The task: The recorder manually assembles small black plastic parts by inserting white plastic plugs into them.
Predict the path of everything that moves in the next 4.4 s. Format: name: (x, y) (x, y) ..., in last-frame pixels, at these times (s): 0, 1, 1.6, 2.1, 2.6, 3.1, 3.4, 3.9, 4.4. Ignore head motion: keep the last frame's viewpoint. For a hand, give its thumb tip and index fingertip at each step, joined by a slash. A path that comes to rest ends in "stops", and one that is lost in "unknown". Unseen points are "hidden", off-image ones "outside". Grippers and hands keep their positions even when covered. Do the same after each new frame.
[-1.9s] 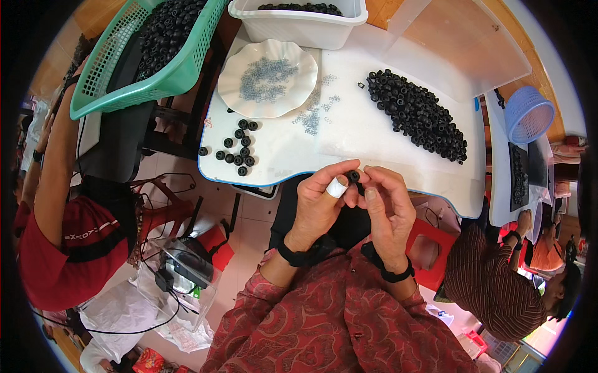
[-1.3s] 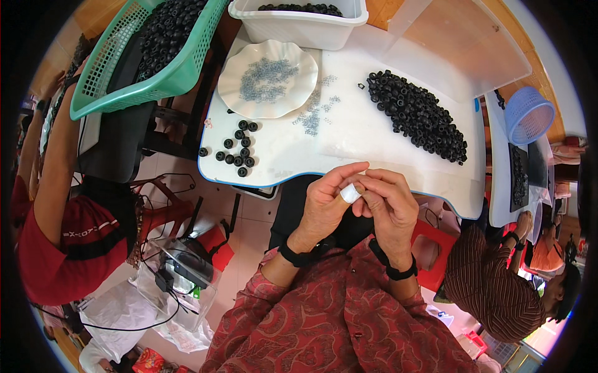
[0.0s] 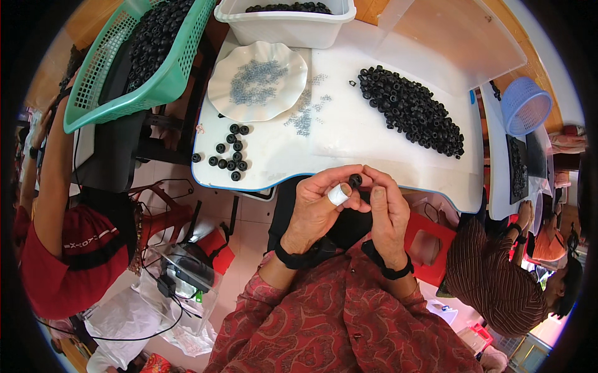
small black plastic cap: (358, 183) hidden (367, 182) (369, 182) (370, 183) (365, 188) (365, 186) (374, 183) (373, 184)
left hand: (348, 186)/(358, 166) (354, 190)/(361, 171) (358, 186)/(363, 171) (359, 188)/(363, 176) (365, 193)/(361, 157) (370, 204)/(370, 171) (370, 201)/(368, 168) (360, 192)/(375, 173) (364, 189)/(374, 170)
right hand: (374, 189)/(369, 168) (358, 190)/(362, 164) (364, 193)/(369, 163) (360, 193)/(367, 169) (365, 191)/(367, 174) (361, 194)/(363, 181) (364, 193)/(363, 180) (386, 183)/(369, 172) (379, 183)/(370, 171)

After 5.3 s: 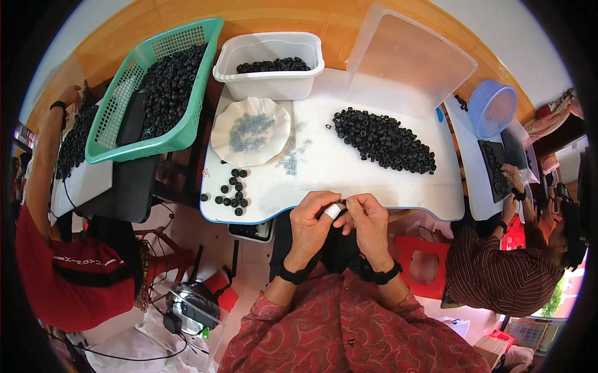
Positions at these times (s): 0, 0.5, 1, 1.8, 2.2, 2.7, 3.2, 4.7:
small black plastic cap: (343, 202) (344, 173) stops
small black plastic cap: hidden hidden hidden (368, 165) (365, 167) (360, 172) (358, 172) (342, 194)
left hand: (333, 206)/(336, 196) (318, 197)/(323, 187) (319, 198)/(324, 188) (320, 199)/(325, 191) (324, 202)/(330, 194) (325, 202)/(332, 194) (318, 201)/(324, 189) (321, 202)/(324, 189)
right hand: (351, 198)/(345, 201) (355, 170)/(354, 169) (367, 162)/(369, 159) (371, 169)/(374, 161) (370, 170)/(370, 166) (362, 175)/(363, 165) (360, 175)/(361, 170) (344, 197)/(343, 188)

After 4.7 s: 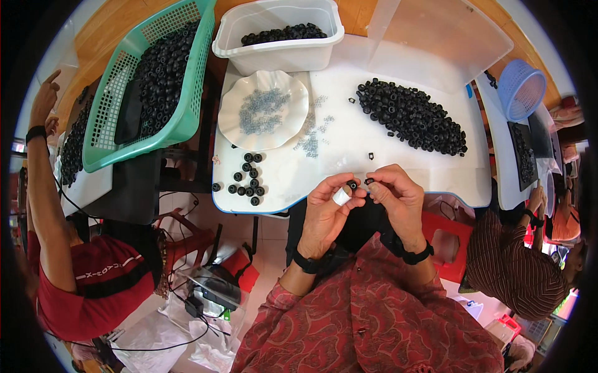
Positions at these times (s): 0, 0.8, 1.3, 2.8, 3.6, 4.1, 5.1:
small black plastic cap: (369, 181) (364, 185) (364, 184) (361, 189) (361, 188) (358, 190) hidden
left hand: (346, 190)/(349, 174) (349, 191)/(350, 176) (351, 191)/(353, 175) (348, 192)/(351, 179) (349, 192)/(350, 178) (349, 193)/(349, 180) (334, 177)/(339, 168)
right hand: (372, 185)/(370, 175) (367, 190)/(365, 179) (367, 189)/(365, 178) (365, 194)/(364, 183) (363, 192)/(363, 183) (363, 194)/(363, 185) (346, 180)/(348, 175)

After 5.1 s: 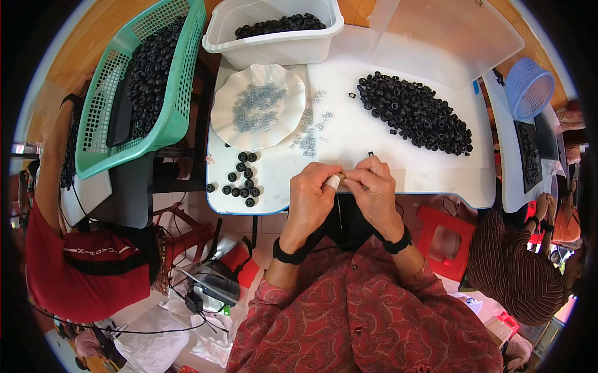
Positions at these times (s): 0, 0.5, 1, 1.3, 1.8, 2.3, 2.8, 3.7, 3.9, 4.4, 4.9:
round black plastic wheel: hidden hidden hidden hidden hidden hidden hidden (348, 185) (347, 189) (353, 196) (290, 24)
small black plastic cap: hidden hidden hidden hidden hidden hidden hidden (349, 185) (349, 189) (354, 196) (290, 24)
left hand: (333, 177)/(338, 167) (332, 190)/(343, 177) (340, 193)/(346, 181) (343, 197)/(351, 184) (343, 200)/(352, 186) (346, 207)/(348, 197) (347, 207)/(350, 199) (336, 189)/(345, 177) (338, 190)/(346, 179) (347, 195)/(355, 188) (282, 21)/(291, 21)
right hand: (346, 179)/(347, 174) (347, 187)/(347, 182) (349, 191)/(350, 188) (352, 194)/(352, 191) (362, 192)/(361, 184) (339, 191)/(326, 189) (345, 193)/(329, 187) (356, 190)/(357, 181) (355, 194)/(355, 187) (361, 197)/(361, 196) (360, 185)/(363, 183)

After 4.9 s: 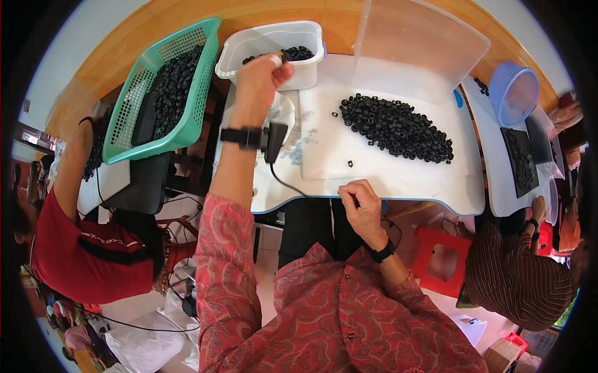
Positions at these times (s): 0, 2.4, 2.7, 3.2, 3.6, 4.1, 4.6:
left hand: (278, 55)/(285, 54) (324, 181)/(331, 174) (324, 182)/(331, 176) (323, 181)/(331, 181) stops
right hand: (343, 191)/(345, 189) (355, 184)/(355, 178) (359, 169)/(354, 159) (359, 174)/(358, 167) (353, 175)/(353, 167) (356, 158)/(355, 150) (383, 148)/(390, 126)

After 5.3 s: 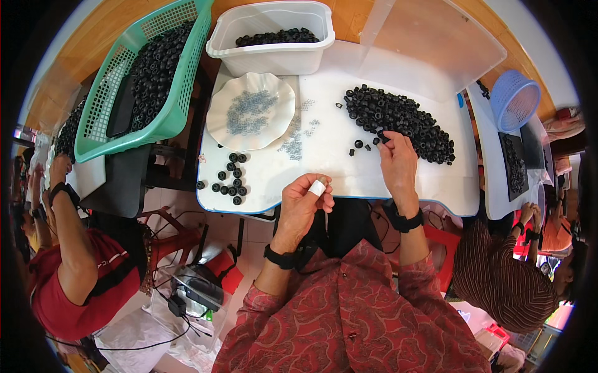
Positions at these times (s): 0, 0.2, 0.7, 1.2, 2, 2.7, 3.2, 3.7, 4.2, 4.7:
round black plastic wheel: (359, 144) (361, 140) (367, 141) (366, 138) (367, 144) (340, 181) (337, 181) (335, 185) hidden hidden
left hand: (322, 180)/(329, 179) (322, 180)/(330, 179) (322, 180)/(329, 179) (323, 181)/(330, 180) (323, 181)/(330, 179) (321, 180)/(329, 177) (322, 181)/(330, 178) (326, 184)/(331, 181) (329, 192)/(333, 187) (337, 197)/(337, 193)
right hand: (383, 145)/(386, 134) (378, 148)/(377, 136) (368, 147)/(366, 136) (371, 147)/(368, 132) (366, 153)/(370, 143) (345, 187)/(348, 173) (337, 189)/(340, 177) (338, 191)/(341, 180) (339, 198)/(342, 187) (342, 205)/(345, 193)

